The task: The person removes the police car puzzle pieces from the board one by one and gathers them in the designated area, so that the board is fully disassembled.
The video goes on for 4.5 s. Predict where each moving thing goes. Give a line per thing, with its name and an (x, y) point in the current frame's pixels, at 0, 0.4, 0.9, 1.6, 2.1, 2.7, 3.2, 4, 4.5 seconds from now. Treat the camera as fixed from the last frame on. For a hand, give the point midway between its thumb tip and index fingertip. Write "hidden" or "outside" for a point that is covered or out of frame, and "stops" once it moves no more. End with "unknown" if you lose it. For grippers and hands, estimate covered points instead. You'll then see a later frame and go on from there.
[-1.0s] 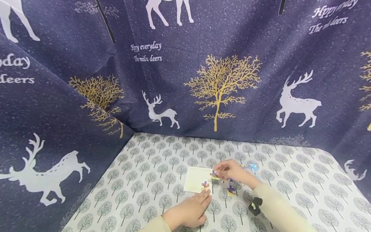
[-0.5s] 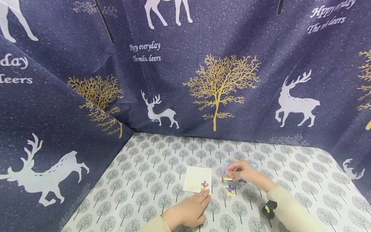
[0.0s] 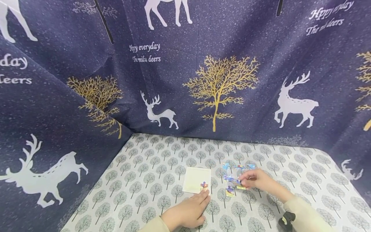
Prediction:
purple and yellow puzzle piece with red spot: (241, 184) (244, 192) stops
right hand: (241, 183) (245, 190) (244, 191) (244, 190) (243, 189) (230, 181) (214, 180) (204, 187) (204, 188)

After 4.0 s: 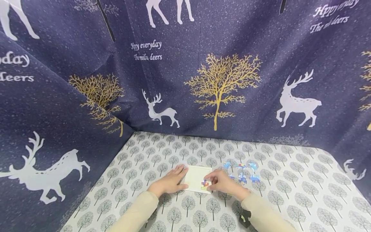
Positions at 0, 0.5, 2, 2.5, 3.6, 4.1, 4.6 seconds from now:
purple, orange and yellow corner puzzle piece: (206, 184) (206, 184) (223, 175) (238, 175) (260, 189) stops
right hand: (205, 186) (205, 187) (221, 173) (238, 173) (262, 187) (261, 189) (260, 190)

